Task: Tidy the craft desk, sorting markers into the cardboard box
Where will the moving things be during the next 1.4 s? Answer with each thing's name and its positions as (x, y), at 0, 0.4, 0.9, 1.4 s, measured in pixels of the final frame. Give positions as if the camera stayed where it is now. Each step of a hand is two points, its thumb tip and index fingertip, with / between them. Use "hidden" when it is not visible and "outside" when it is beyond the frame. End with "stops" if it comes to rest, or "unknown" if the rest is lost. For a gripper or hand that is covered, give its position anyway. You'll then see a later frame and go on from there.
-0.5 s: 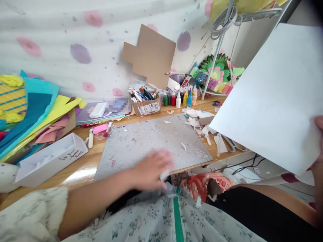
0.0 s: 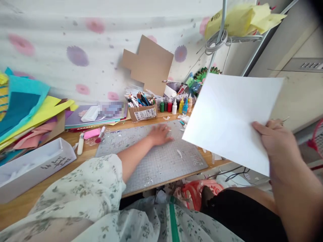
white sheet of paper: (233, 120) (164, 148) (142, 151) (144, 153)
left hand: (167, 136)/(163, 127) outside (152, 195)/(161, 178) (183, 149)/(187, 142)
right hand: (253, 124)/(262, 127) (184, 128)/(185, 128) (160, 142)/(163, 133) (227, 137)/(220, 127)

